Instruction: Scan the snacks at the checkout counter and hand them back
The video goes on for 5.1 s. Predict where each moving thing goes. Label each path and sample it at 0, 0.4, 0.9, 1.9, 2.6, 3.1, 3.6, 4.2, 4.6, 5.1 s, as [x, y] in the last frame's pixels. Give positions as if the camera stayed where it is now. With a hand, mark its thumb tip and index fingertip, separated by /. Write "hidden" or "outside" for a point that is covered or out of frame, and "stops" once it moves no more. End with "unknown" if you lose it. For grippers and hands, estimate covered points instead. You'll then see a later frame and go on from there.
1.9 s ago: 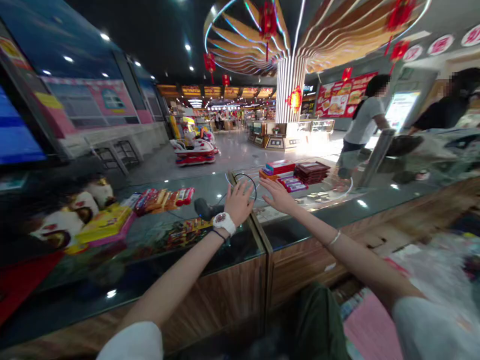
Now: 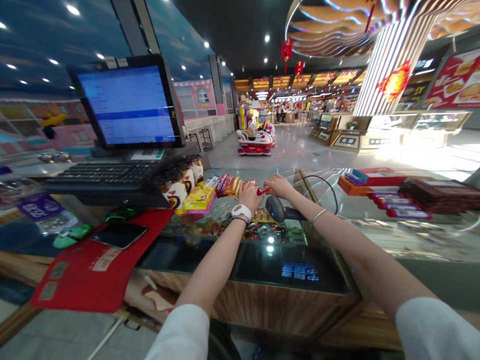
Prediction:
red and white candy stick: [262, 191] [264, 184] [279, 187] [271, 183] [269, 183] [265, 183] [265, 183] [265, 183] [267, 182] [270, 183]
black handheld barcode scanner: [281, 210] [281, 210] [281, 210] [281, 210] [280, 207] [284, 196] [287, 197] [287, 197] [283, 201] [281, 209]
left hand: [263, 195]/[262, 191] [262, 184]/[262, 179] [274, 187]/[275, 183] [263, 184]/[263, 180] [260, 186]/[260, 182] [259, 184]/[259, 181] [256, 186]/[258, 183] [256, 186]/[258, 183] [258, 186]/[259, 182] [261, 187]/[262, 182]
right hand: [267, 192]/[264, 188] [267, 184]/[265, 180] [287, 190]/[280, 182] [287, 207]/[282, 191] [286, 217]/[279, 201] [288, 209]/[284, 195] [292, 208]/[290, 194] [291, 208]/[289, 194] [288, 213]/[283, 190] [287, 220]/[280, 195]

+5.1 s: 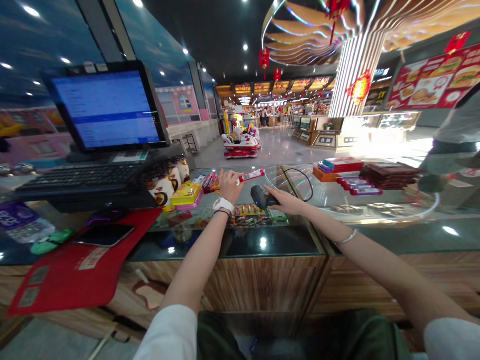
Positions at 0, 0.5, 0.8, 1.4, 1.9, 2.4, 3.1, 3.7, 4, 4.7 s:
red and white candy stick: [251, 175] [270, 174] [294, 175] [350, 172] [356, 166] [349, 165] [349, 168] [349, 169] [350, 174] [350, 174]
left hand: [244, 180]/[245, 176] [260, 179]/[260, 174] [284, 180]/[282, 176] [327, 183]/[340, 179] [340, 183]/[351, 174] [336, 181]/[342, 173] [338, 183]/[344, 174] [337, 183]/[343, 175] [339, 184]/[342, 172] [290, 186]/[293, 172]
right hand: [270, 208]/[262, 186] [285, 186]/[281, 181] [310, 190]/[303, 180] [357, 195]/[353, 180] [361, 184]/[354, 172] [353, 180]/[351, 171] [350, 181]/[351, 174] [350, 180]/[350, 172] [350, 179]/[350, 170] [299, 183]/[296, 169]

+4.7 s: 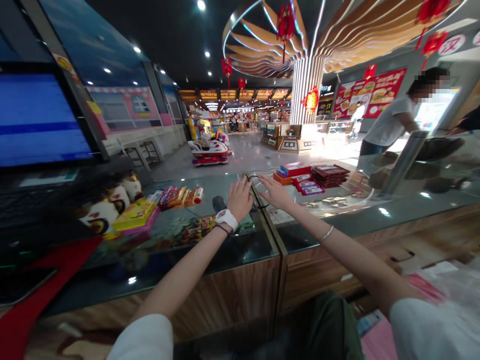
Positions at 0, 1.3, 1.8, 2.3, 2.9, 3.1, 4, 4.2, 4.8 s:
yellow candy stick with red ends: [198, 195] [201, 200] [208, 200] [213, 188] [225, 192] [226, 192] [214, 186] stops
left hand: [250, 197]/[253, 183] [204, 205]/[203, 199] [207, 205]/[211, 200] [209, 197]/[211, 187] [217, 197]/[218, 189] [218, 198]/[218, 189] [204, 195]/[205, 188] stops
right hand: [259, 192]/[255, 179] [216, 200]/[198, 198] [217, 201]/[213, 199] [218, 191]/[217, 188] [234, 195]/[228, 186] [234, 193]/[229, 186] [231, 227]/[226, 197] [231, 226]/[225, 203] [235, 213]/[228, 201]

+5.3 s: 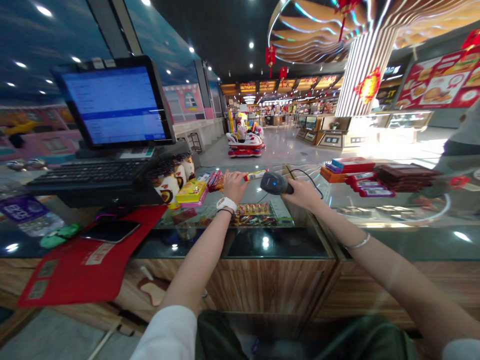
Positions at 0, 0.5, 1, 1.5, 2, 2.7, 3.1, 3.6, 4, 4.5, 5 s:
yellow candy stick with red ends: [254, 176] [254, 175] [255, 174] [258, 173] [278, 172] [347, 177] [376, 173] [369, 169] [368, 174] stops
black handheld barcode scanner: [277, 184] [277, 183] [273, 190] [269, 197] [269, 192] stops
left hand: [247, 181]/[249, 175] [246, 181]/[248, 175] [247, 180]/[248, 174] [248, 180]/[250, 173] [265, 179]/[267, 171] [326, 180]/[328, 174] [354, 185]/[360, 179] [358, 188]/[358, 177] [354, 191]/[357, 181] [353, 190]/[356, 181] [356, 194]/[358, 184]
right hand: [282, 194]/[284, 187] [282, 193]/[284, 187] [280, 201]/[274, 190] [278, 206]/[271, 194] [297, 190]/[291, 177] [353, 198]/[348, 184] [376, 191]/[373, 180] [366, 187]/[364, 178] [365, 187]/[365, 178] [370, 186]/[371, 177] [381, 191]/[379, 184]

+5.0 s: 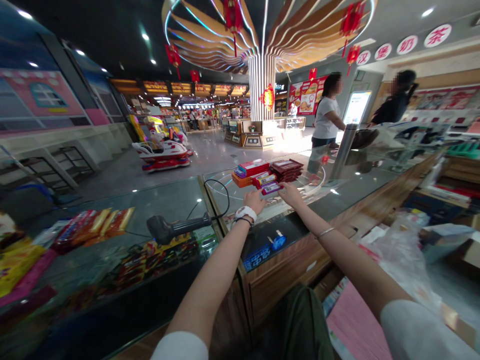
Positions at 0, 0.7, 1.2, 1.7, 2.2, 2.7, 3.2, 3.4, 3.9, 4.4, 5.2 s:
left hand: [262, 200]/[263, 190] [252, 206]/[255, 192] [256, 210]/[260, 196] [261, 203]/[261, 191] [262, 194]/[264, 186] [266, 198]/[263, 188] [265, 197]/[261, 185] [259, 199]/[257, 185] [215, 220]/[215, 202] [127, 252]/[124, 229] [119, 251]/[123, 230]
right hand: [280, 191]/[277, 186] [275, 193]/[271, 187] [278, 197]/[271, 188] [279, 194]/[271, 190] [276, 196]/[267, 188] [273, 197]/[267, 185] [273, 197]/[268, 182] [270, 197]/[266, 182] [226, 213]/[219, 192] [154, 252]/[132, 229] [140, 241]/[123, 225]

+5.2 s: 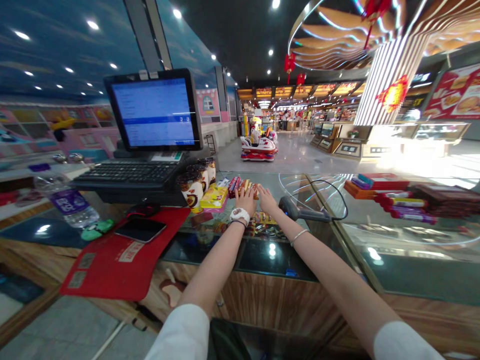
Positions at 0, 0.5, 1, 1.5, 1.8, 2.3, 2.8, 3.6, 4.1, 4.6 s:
orange snack bar: [257, 190] [256, 195] [253, 215] [251, 226] [257, 225] [276, 197] [300, 180] [300, 186] [295, 184] [296, 185]
left hand: [254, 202]/[255, 189] [254, 202]/[258, 200] [250, 224]/[250, 224] [244, 232]/[250, 225] [255, 229]/[258, 221] [267, 203]/[272, 193] [289, 186]/[295, 176] [285, 190]/[296, 184] [280, 191]/[290, 184] [279, 193]/[289, 184]
right hand: [262, 201]/[254, 186] [262, 206]/[253, 195] [267, 230]/[248, 219] [261, 244]/[260, 220] [263, 244]/[261, 221] [285, 204]/[284, 183] [312, 172]/[304, 177] [309, 179]/[306, 182] [305, 185]/[305, 187] [303, 186]/[304, 188]

